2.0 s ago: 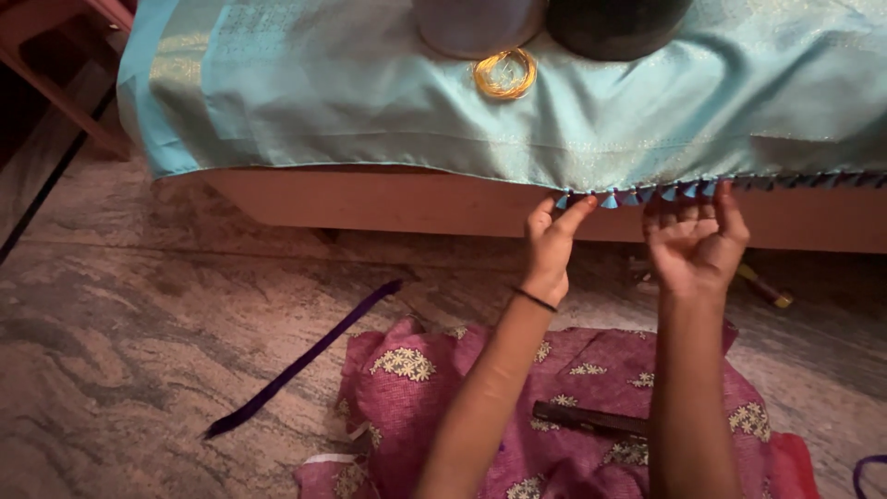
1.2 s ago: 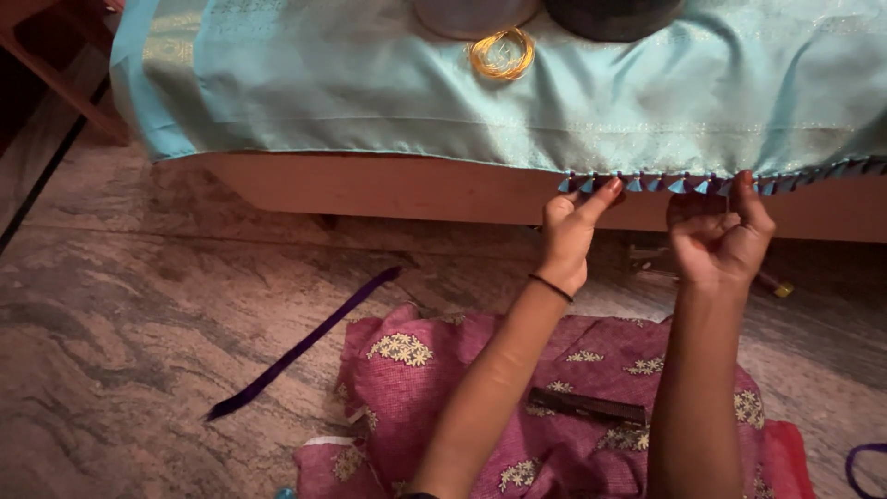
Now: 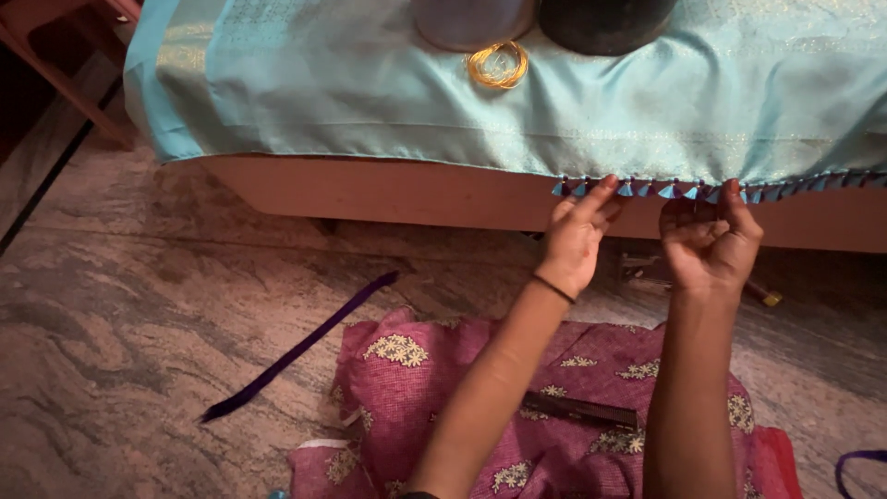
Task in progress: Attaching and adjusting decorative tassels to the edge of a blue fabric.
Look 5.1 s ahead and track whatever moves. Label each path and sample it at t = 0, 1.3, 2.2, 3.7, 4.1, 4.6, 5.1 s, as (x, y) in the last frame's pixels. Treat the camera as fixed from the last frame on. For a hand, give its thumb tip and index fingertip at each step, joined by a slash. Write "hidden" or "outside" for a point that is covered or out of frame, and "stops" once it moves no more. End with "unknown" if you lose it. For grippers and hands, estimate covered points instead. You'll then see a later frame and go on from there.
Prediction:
light blue satin fabric with tassels: (534, 108) (534, 105) (536, 96) (531, 89) stops
left hand: (605, 188)/(607, 188) (595, 187)/(594, 189) (445, 236)/(448, 228) (561, 158)/(565, 160) (567, 158)/(568, 162) (578, 162)/(578, 166) (552, 160)/(553, 163)
right hand: (734, 180)/(731, 198) (730, 181)/(724, 196) (738, 170)/(734, 195) (725, 162)/(718, 186) (723, 162)/(711, 182) (721, 161)/(709, 186) (719, 163)/(709, 175)

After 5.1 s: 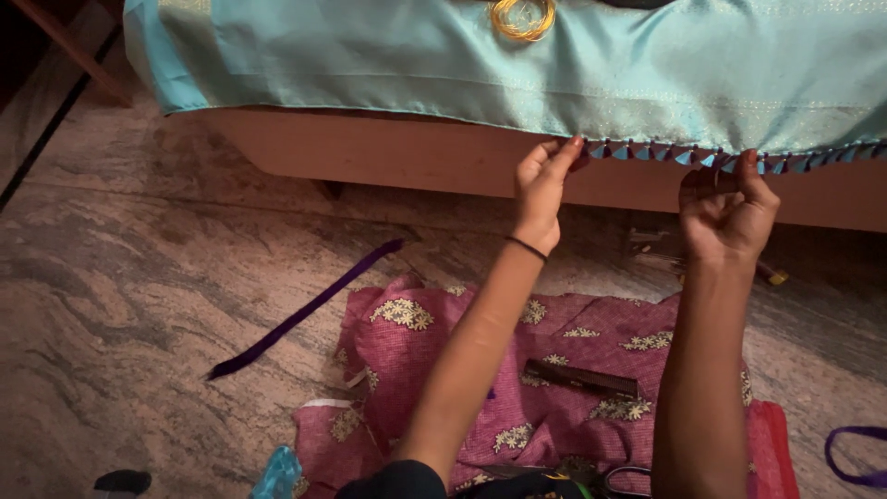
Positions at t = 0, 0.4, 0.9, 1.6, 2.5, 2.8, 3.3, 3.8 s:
right hand: (755, 150)/(743, 162) (752, 150)/(741, 172) (753, 151)/(742, 181) (748, 152)/(743, 172) (694, 203)/(695, 213) (618, 275)/(619, 274) (589, 314)/(588, 310) (589, 314)/(586, 309)

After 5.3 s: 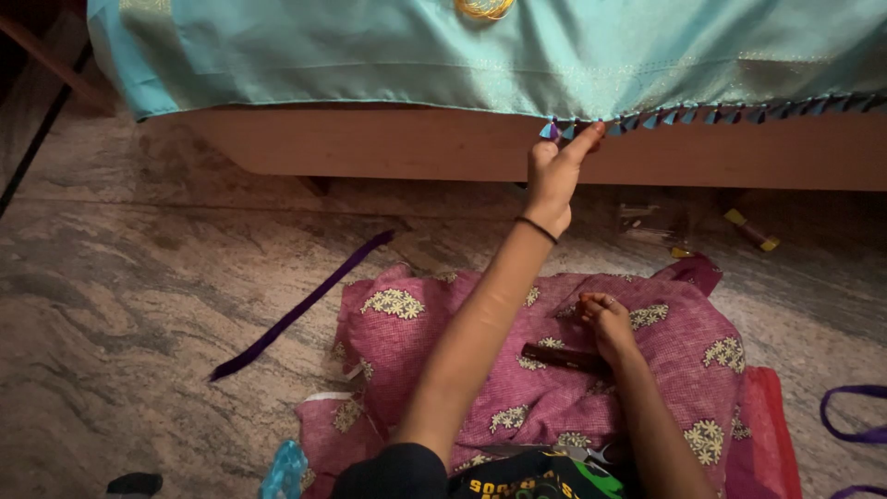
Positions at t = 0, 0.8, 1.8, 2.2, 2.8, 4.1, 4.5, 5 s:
left hand: (597, 129)/(601, 137) (595, 129)/(599, 135) (552, 128)/(552, 129) (550, 135)/(549, 129) (553, 126)/(556, 127) (571, 127)/(575, 128) (559, 152)/(559, 147) (453, 236)/(456, 227)

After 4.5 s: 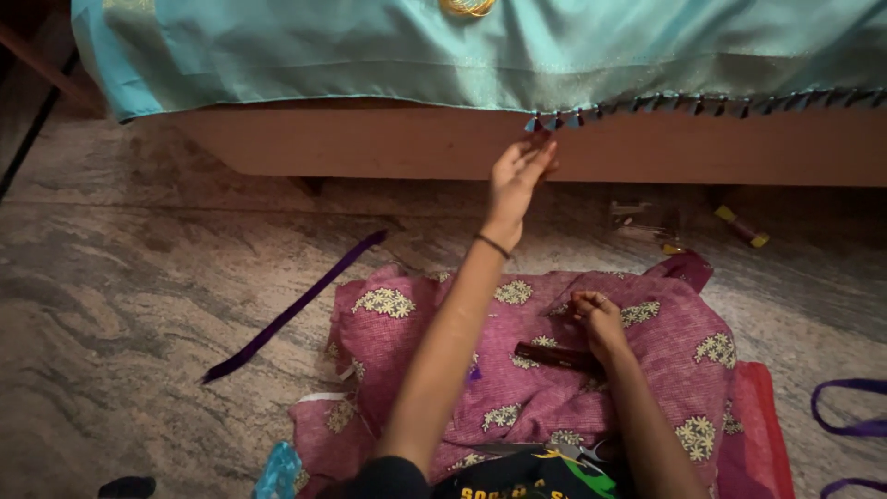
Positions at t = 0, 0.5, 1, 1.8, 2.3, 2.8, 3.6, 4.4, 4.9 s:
left hand: (547, 148)/(548, 144) (446, 234)/(448, 226) (418, 244)/(421, 237) stops

